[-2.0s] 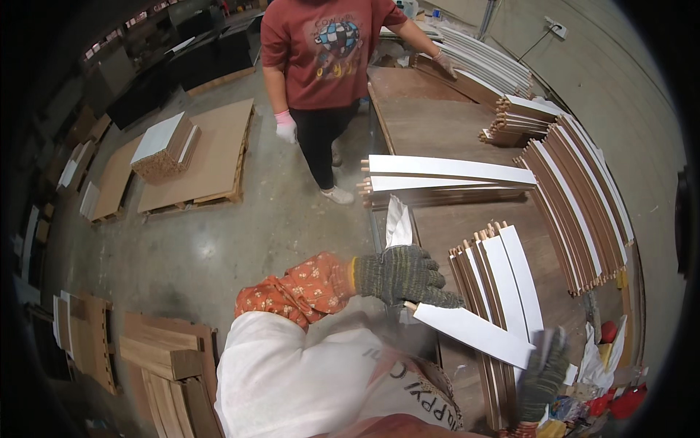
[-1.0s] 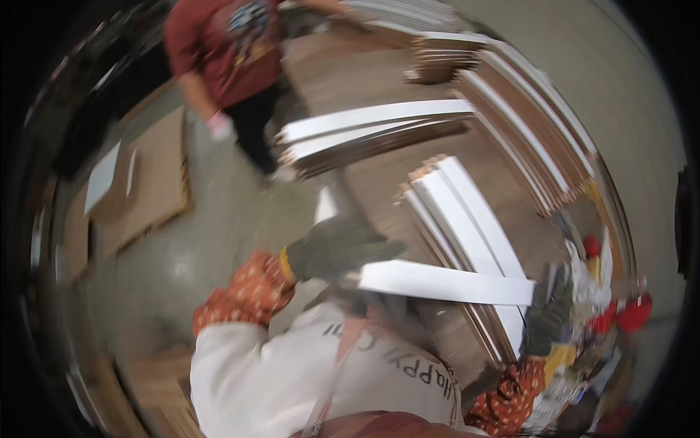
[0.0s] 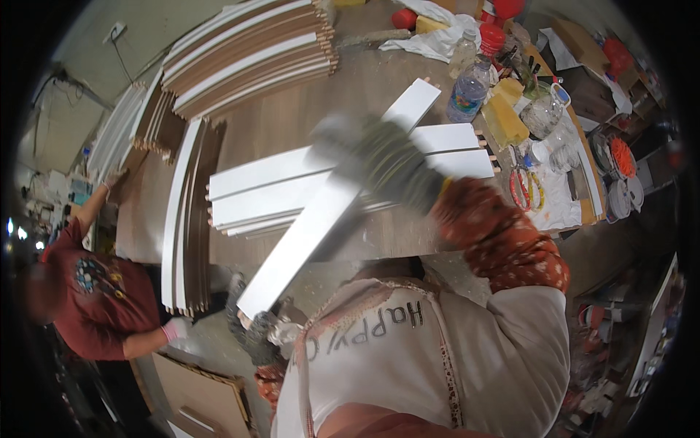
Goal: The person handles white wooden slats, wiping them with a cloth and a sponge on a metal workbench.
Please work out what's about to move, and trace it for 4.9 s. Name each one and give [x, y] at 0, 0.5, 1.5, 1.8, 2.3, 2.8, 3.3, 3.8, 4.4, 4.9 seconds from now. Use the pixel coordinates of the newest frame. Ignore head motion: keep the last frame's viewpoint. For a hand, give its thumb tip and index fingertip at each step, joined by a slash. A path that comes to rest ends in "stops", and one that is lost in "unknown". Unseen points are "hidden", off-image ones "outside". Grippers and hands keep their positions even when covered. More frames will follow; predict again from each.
white wooden slat with dowels: [337, 195] [332, 186] [298, 138] [330, 155] [340, 181] [300, 176] [319, 193] [322, 189] [326, 192] [324, 186]
white cloth: [287, 332] [263, 317] [204, 247] [221, 209] [311, 269] [332, 297] [335, 287] stops
gray sanding sponge: [331, 140] [496, 163] [501, 165] stops
metal knife blade: hidden hidden hidden hidden hidden hidden hidden [582, 124] [392, 244] [395, 245]
left hand: [262, 312]/[235, 290] [234, 297]/[216, 271] [150, 226]/[158, 201] [261, 192]/[253, 163] [305, 233]/[323, 216] [312, 235]/[324, 224] [339, 241]/[337, 220] [345, 242]/[344, 217] [346, 241]/[341, 213] [347, 238]/[346, 212]
right hand: [337, 172]/[322, 148] [493, 170]/[501, 148] [415, 184]/[420, 134] [393, 205]/[402, 152] [378, 266]/[382, 205] [563, 158]/[566, 136] [574, 148]/[570, 138] [586, 156]/[579, 146] [422, 249]/[408, 239] [423, 252]/[410, 237]

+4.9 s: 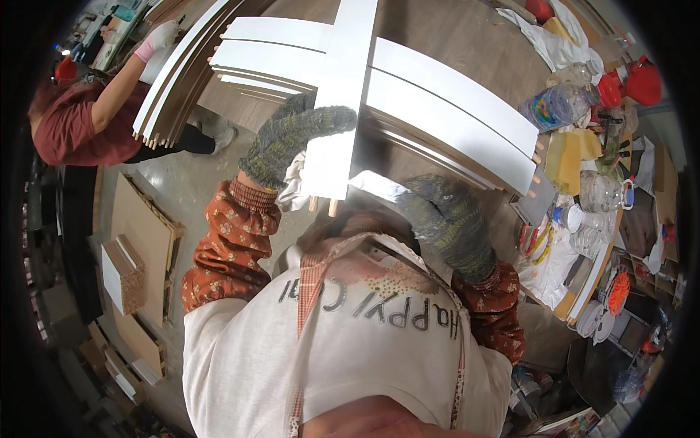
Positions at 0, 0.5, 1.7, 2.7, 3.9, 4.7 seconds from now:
white wooden slat with dowels: [345, 77] [345, 76] [344, 76] [345, 63] outside [351, 90]
white cloth: [293, 184] [292, 185] [294, 186] [290, 187] [227, 151] hidden
metal knife blade: [380, 186] [381, 182] [375, 183] [391, 157] [291, 118] [419, 9]
left hand: [334, 146]/[351, 118] [332, 144]/[349, 117] [335, 141]/[350, 117] [322, 141]/[337, 121] [265, 100]/[282, 78] [257, 93]/[295, 70]
right hand: [403, 214]/[401, 190] [401, 213]/[401, 190] [406, 209]/[398, 190] [412, 193]/[406, 169] [333, 150]/[344, 121] [424, 37]/[433, 30]

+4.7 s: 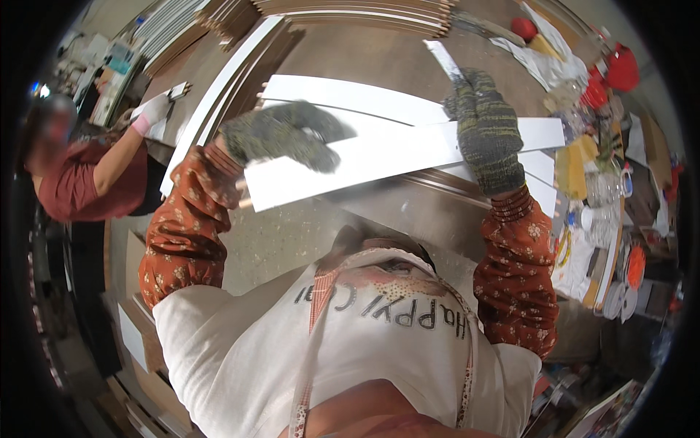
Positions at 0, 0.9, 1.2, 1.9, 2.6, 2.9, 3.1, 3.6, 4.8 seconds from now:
white wooden slat with dowels: [405, 150] [408, 128] [416, 122] [394, 129] [395, 127] [375, 127] [370, 130] [368, 127] [407, 150]
white cloth: hidden [257, 232] [293, 236] [288, 202] [279, 211] [283, 224] [231, 207] [175, 213] [555, 151]
metal knife blade: [444, 61] [613, 245] [612, 238] hidden hidden hidden hidden hidden hidden
left hand: [315, 159]/[343, 131] [265, 176]/[274, 168] [316, 198]/[325, 191] [261, 179]/[257, 159] [247, 183]/[261, 166] [261, 200]/[262, 183] [246, 192]/[236, 159] [186, 161]/[170, 143] [285, 222]/[277, 176]
right hand: [453, 89]/[457, 80] [606, 260]/[608, 253] [608, 245]/[615, 242] [473, 152]/[470, 101] [465, 137]/[460, 79] [460, 146]/[457, 95] [452, 141]/[446, 98] [450, 140]/[448, 93] [594, 115]/[590, 100]

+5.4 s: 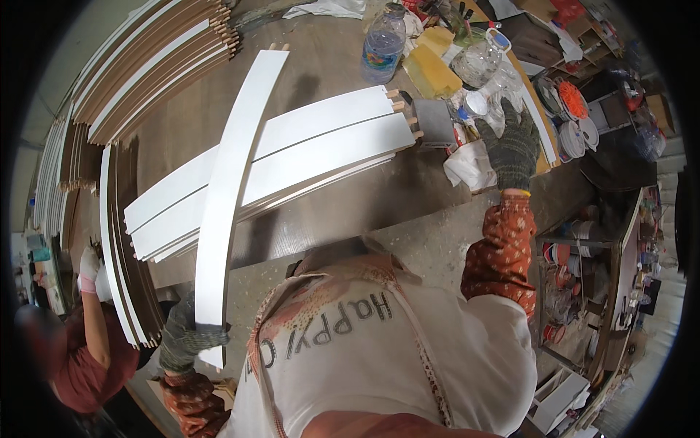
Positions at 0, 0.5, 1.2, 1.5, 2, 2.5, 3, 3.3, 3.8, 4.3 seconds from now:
white wooden slat with dowels: [226, 186] [208, 208] [157, 227] [156, 250] [154, 230] [164, 243] [164, 247] [167, 256] [168, 232] [209, 169]
white cloth: [472, 162] [454, 171] hidden hidden hidden hidden hidden hidden hidden hidden
gray sanding sponge: [434, 122] [440, 99] [162, 268] [144, 154] [157, 275] [142, 241] [135, 113] [147, 205] [138, 131] [169, 142]
left hand: [227, 334]/[214, 296] [230, 326]/[225, 284] [223, 325]/[221, 298] [218, 329]/[211, 296] [218, 327]/[199, 283] [226, 328]/[185, 292] [213, 333]/[193, 289] [212, 337]/[199, 293] [216, 332]/[200, 290] [196, 291]/[180, 247]
right hand: [484, 119]/[510, 100] [433, 120]/[449, 83] [190, 279]/[156, 264] [166, 167]/[151, 154] [176, 279]/[154, 278] [160, 224]/[135, 232] [159, 130]/[126, 130] [174, 214]/[141, 216] [160, 147]/[129, 141] [212, 116]/[192, 67]

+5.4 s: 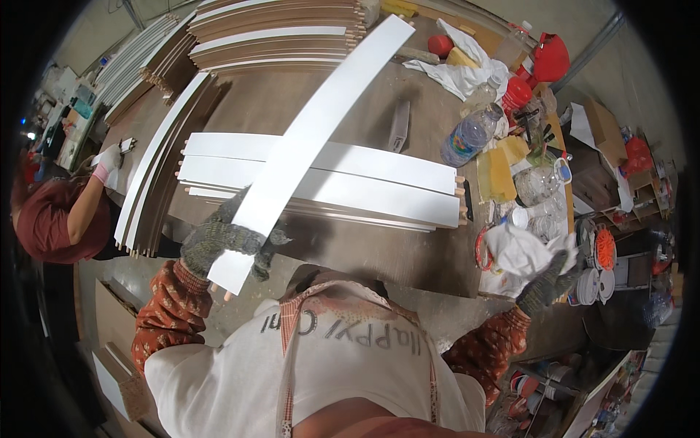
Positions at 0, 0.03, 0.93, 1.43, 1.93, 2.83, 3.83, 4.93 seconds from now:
white wooden slat with dowels: [303, 142] [306, 143] [255, 172] [213, 137] [189, 140] [149, 152] stops
white wooden slat with dowels: [323, 185] [323, 185] [323, 185] [323, 185] [323, 185] [323, 185] [315, 217] [317, 186]
white cloth: [520, 250] [531, 241] [245, 173] [381, 93] [386, 93] [397, 93] [381, 116] [352, 77]
left hand: [247, 236]/[261, 198] [255, 235]/[267, 193] [212, 219]/[219, 188] [209, 226]/[210, 208] [184, 212]/[161, 177] [217, 194]/[214, 150] [199, 207]/[180, 168] [188, 236]/[170, 199]
right hand: [558, 248]/[569, 244] [561, 244]/[575, 238] [274, 165]/[239, 160] [324, 81]/[298, 42] [224, 120]/[200, 107] [266, 128]/[262, 93] [425, 241]/[460, 206] [338, 108]/[331, 100]

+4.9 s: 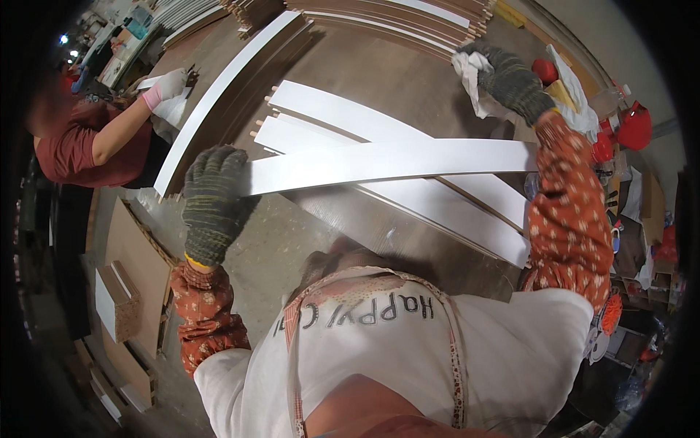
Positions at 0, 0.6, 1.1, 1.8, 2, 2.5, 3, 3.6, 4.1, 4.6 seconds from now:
white wooden slat with dowels: [388, 160] [340, 127] [320, 144] [388, 93] [415, 150] [400, 161] [424, 187] [427, 174] [432, 158] [401, 97]
white cloth: [472, 77] [543, 88] [359, 60] [438, 94] [438, 94] [438, 94] [438, 94] [438, 94] [438, 94] hidden
metal knife blade: hidden hidden hidden hidden hidden hidden hidden [554, 268] [543, 243] [552, 247]
left hand: [251, 190]/[241, 148] [238, 237]/[237, 195] [237, 266]/[261, 237] [249, 204]/[260, 174] [255, 178]/[281, 143] [317, 161]/[328, 107] [359, 178]/[377, 128] [379, 143]/[411, 105] [420, 175]/[447, 126] [407, 128]/[380, 86]
right hand: [448, 101]/[440, 89] [511, 92]/[522, 67] [407, 88]/[401, 61] [632, 257]/[642, 239] [594, 279]/[599, 275] [578, 277]/[583, 278] [582, 273]/[581, 276] [551, 284]/[548, 275] [543, 270]/[543, 248] [551, 261]/[550, 235]

